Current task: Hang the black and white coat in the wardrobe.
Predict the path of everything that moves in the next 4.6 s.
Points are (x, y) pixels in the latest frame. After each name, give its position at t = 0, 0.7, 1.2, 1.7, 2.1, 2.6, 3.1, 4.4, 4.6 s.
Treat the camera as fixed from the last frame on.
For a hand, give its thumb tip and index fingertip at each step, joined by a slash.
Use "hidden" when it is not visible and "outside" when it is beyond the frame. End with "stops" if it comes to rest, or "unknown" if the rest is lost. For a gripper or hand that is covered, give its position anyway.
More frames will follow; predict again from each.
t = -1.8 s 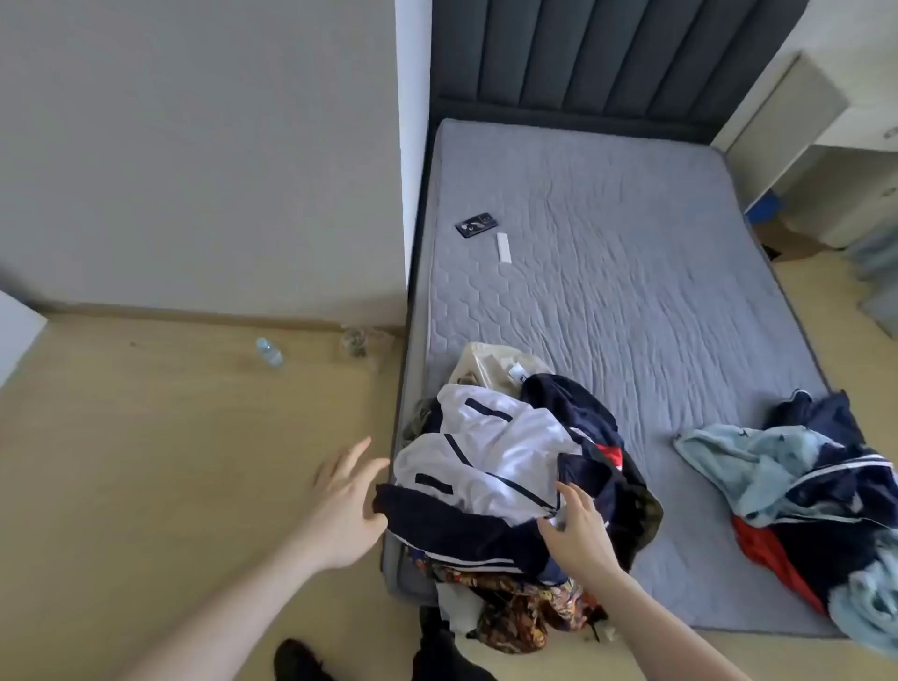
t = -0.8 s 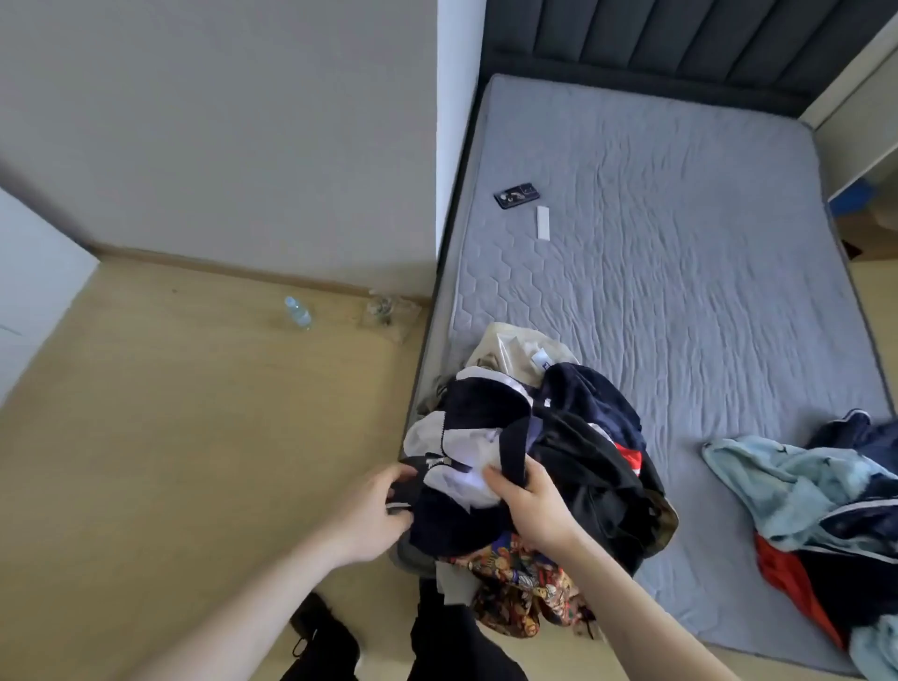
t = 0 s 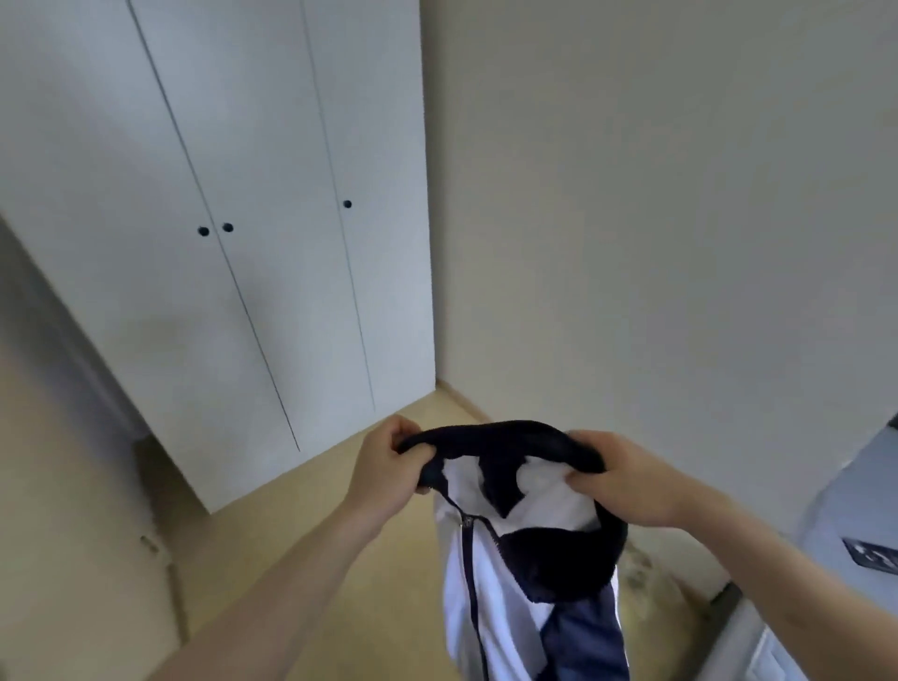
black and white zip coat: (522, 548) (351, 366) (347, 288) (314, 254) (291, 251) (278, 272) (262, 293) (337, 328) (351, 335)
white left wardrobe door: (147, 267) (147, 267) (147, 267) (147, 267) (77, 180) (98, 182) (103, 182) (50, 234) (16, 242)
white middle wardrobe door: (274, 225) (274, 225) (274, 225) (274, 225) (274, 225) (274, 225) (264, 175) (312, 161) (319, 169)
left hand: (426, 454)/(421, 453) (293, 302)/(286, 309) (253, 254)/(247, 254) (208, 225)/(198, 208) (212, 238)/(206, 224) (208, 240)/(210, 229) (208, 248)/(202, 249) (114, 287)/(104, 309) (81, 299)/(66, 317)
right hand: (577, 482)/(551, 470) (388, 285)/(391, 287) (325, 219)/(330, 223) (301, 194)/(295, 199) (274, 193)/(267, 193) (245, 217)/(235, 212) (228, 231)/(227, 231) (321, 247)/(319, 245) (334, 262)/(336, 260)

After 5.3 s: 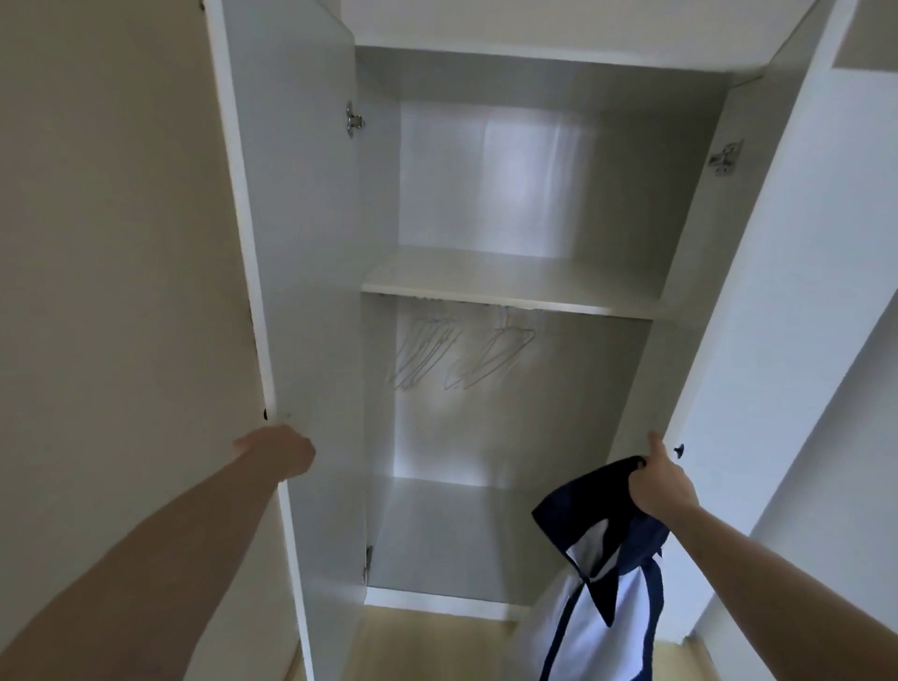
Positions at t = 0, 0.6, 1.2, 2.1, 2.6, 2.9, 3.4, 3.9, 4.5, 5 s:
black and white zip coat: (600, 576) (686, 570) (754, 573) (624, 554) (563, 529) (523, 498) (476, 426) (465, 407) (467, 415) (428, 483)
white left wardrobe door: (306, 337) (278, 310) stops
white middle wardrobe door: (702, 309) (802, 336) (774, 362) stops
white wire hanger: hidden hidden (539, 356) (539, 356) (539, 356) (539, 356) (539, 356) (526, 366) (542, 360) (564, 435)
left hand: (297, 447)/(287, 460) (569, 453)/(560, 461) (678, 576)/(665, 579) (569, 554)/(571, 567) (501, 498)/(512, 501) (465, 400)/(469, 421) (449, 361)/(447, 385) (423, 362)/(422, 382) (431, 367)/(430, 388) (410, 404)/(407, 424)
right hand: (646, 474)/(654, 431) (737, 456)/(721, 438) (738, 434)/(718, 445) (638, 387)/(618, 396) (569, 381)/(549, 388) (574, 382)/(560, 394) (526, 365)/(527, 376) (510, 357)/(512, 364) (534, 365)/(526, 362) (583, 440)/(567, 445)

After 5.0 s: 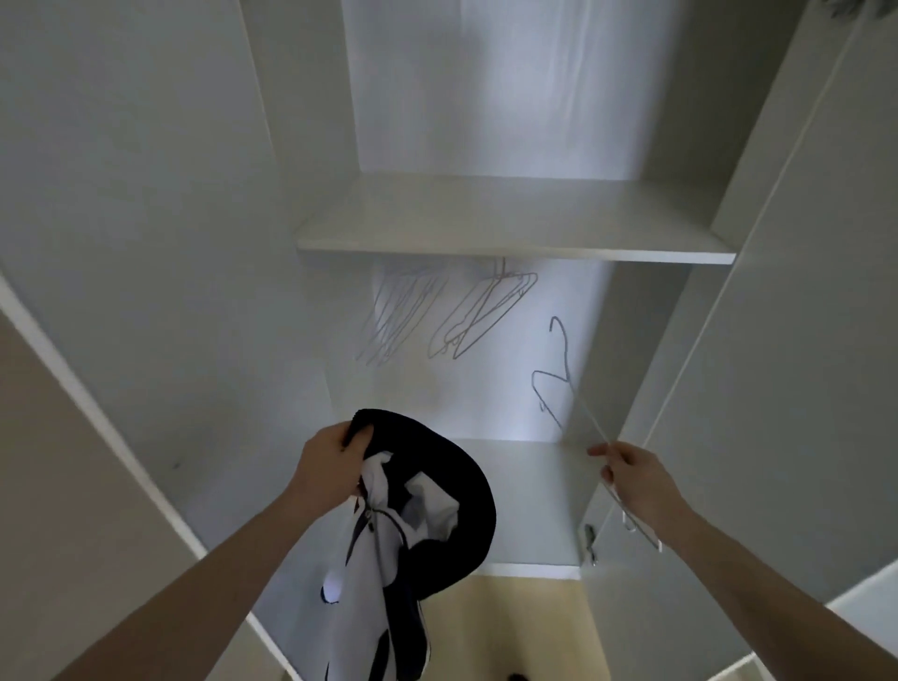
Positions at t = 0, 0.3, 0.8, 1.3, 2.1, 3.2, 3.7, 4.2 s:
black and white zip coat: (400, 534) (387, 593) (376, 619) (357, 604) outside (341, 586) (398, 597) (453, 632)
white wire hanger: (582, 428) (549, 484) (559, 498) (537, 500) (526, 482) (527, 407) (510, 371) (520, 352)
left hand: (368, 422)/(369, 447) (349, 447)/(347, 475) (326, 451)/(325, 486) (318, 424)/(320, 470) (426, 495)/(468, 450) (379, 328)/(353, 362) (351, 375)/(283, 430) (341, 377)/(359, 435)
right hand: (614, 451)/(591, 457) (648, 512)/(627, 543) (735, 585)/(708, 637) (722, 592)/(707, 653) (645, 603)/outside (548, 529)/(537, 536) (714, 480)/(692, 482) (754, 460)/(736, 467)

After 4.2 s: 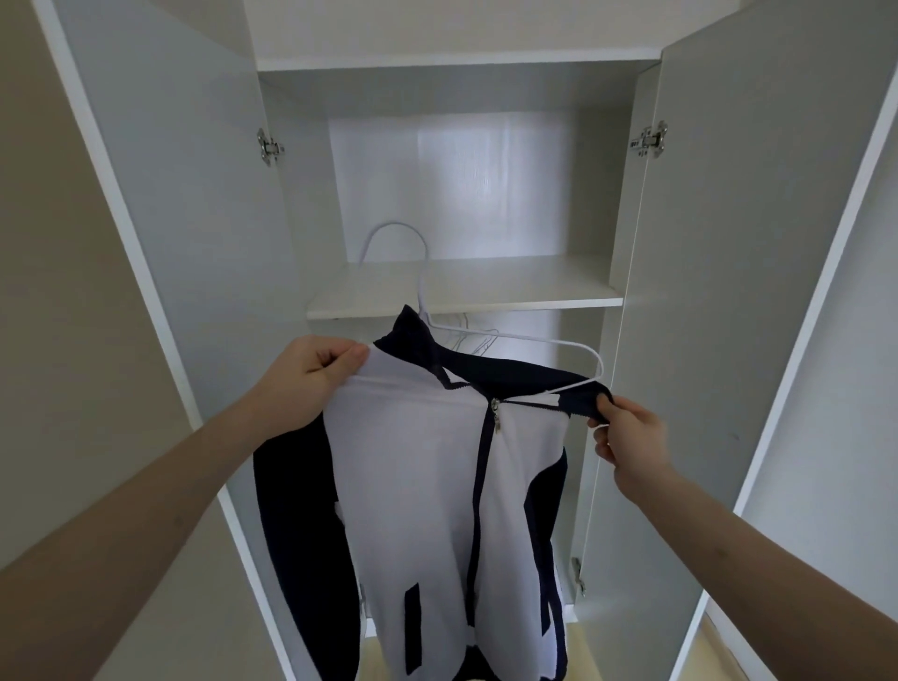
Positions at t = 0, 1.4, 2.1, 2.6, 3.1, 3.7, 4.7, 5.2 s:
black and white zip coat: (428, 498) (419, 528) (442, 512) (448, 515) (442, 517) (471, 501) (491, 524) (496, 538)
white wire hanger: (456, 348) (433, 373) (415, 350) (436, 370) (451, 372) (477, 355) (482, 366) (474, 387)
left hand: (363, 346)/(372, 379) (347, 382)/(318, 412) (396, 393)/(393, 409) (422, 383)/(411, 413) (421, 384)/(435, 401) (459, 493)/(454, 482) (483, 477)/(490, 492) (457, 424)/(463, 447)
right hand: (598, 400)/(588, 405) (585, 387)/(569, 387) (573, 343)/(561, 347) (521, 383)/(509, 355) (494, 410)/(484, 422) (499, 390)/(488, 403) (514, 436)/(507, 428) (485, 475)/(487, 445)

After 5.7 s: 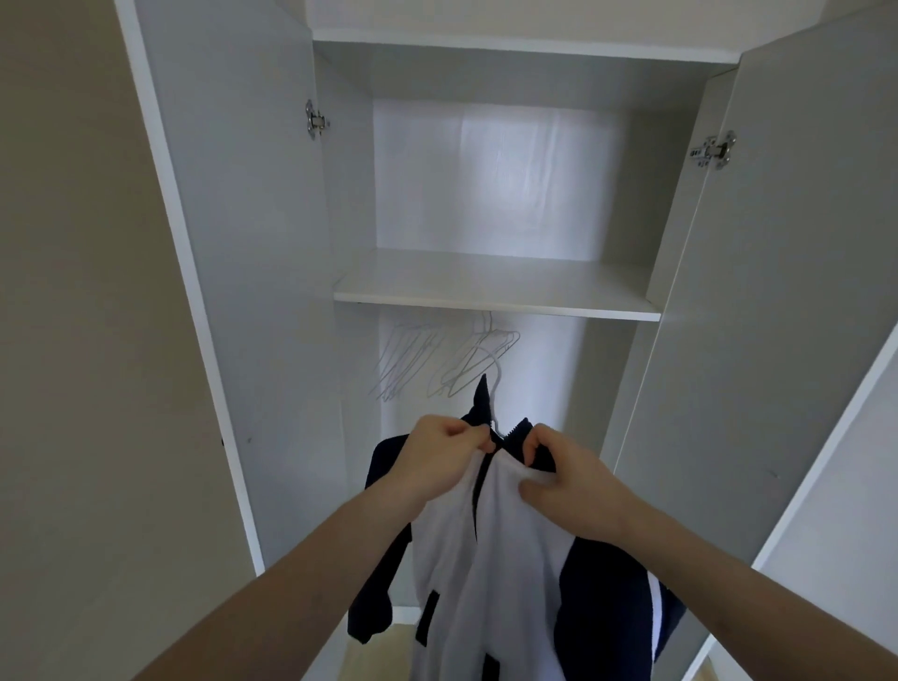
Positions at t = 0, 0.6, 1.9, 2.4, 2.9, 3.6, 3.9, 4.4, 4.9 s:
black and white zip coat: (505, 562) (496, 565) (580, 486) (598, 411) (576, 405) (566, 412) (566, 404) (537, 383) (537, 383)
white wire hanger: (495, 414) (463, 440) (592, 366) (607, 325) hidden hidden hidden hidden hidden
pinkish wire hanger: hidden hidden (483, 359) (483, 359) (483, 359) (483, 359) (483, 359) (483, 359) (466, 366)
left hand: (485, 428)/(495, 450) (459, 479)/(445, 473) (502, 329)/(504, 310) (501, 297)/(491, 289) (498, 296)/(493, 289) (499, 297)/(493, 290) (492, 299)/(495, 297) (427, 387)/(436, 376) (425, 372)/(433, 364)
right hand: (529, 484)/(530, 468) (514, 473)/(524, 461) (608, 425)/(608, 436) (616, 366)/(611, 374) (601, 347)/(594, 355) (593, 379)/(593, 380) (567, 397)/(576, 383) (478, 378)/(483, 379) (458, 369)/(458, 375)

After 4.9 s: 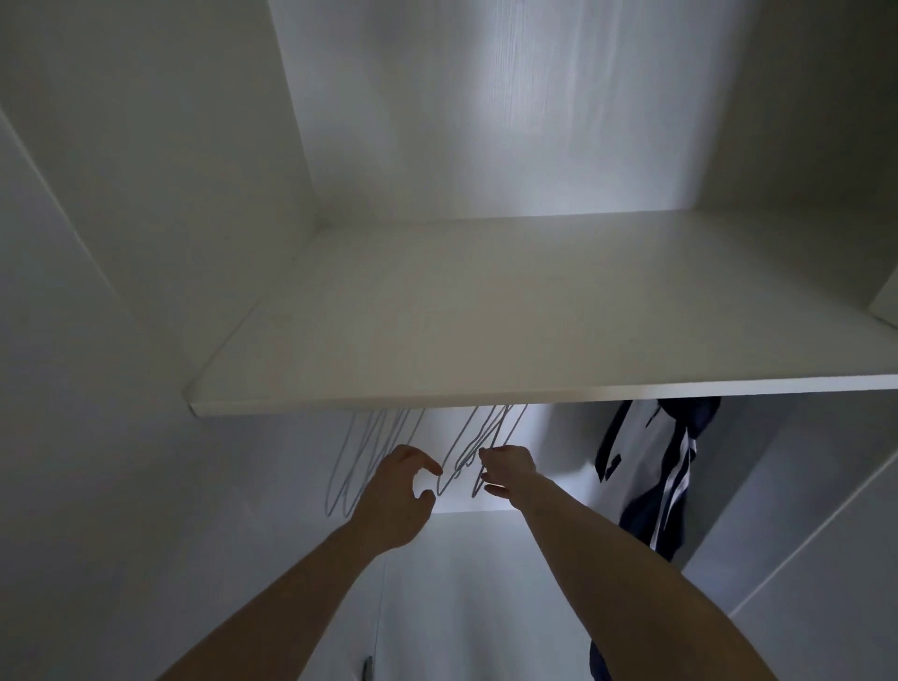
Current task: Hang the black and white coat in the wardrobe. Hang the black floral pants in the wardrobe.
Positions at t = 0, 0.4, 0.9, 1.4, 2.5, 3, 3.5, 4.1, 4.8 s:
pinkish wire hanger: (497, 447) (563, 441) (629, 446) (662, 567) hidden hidden hidden hidden hidden
left hand: (426, 491)/(440, 473) (458, 481)/(471, 460) (497, 497)/(511, 477) (525, 567)/(543, 548) unknown
right hand: (483, 454)/(484, 458) (558, 451)/(543, 444) (655, 447)/(628, 436) (715, 630)/(678, 628) unknown

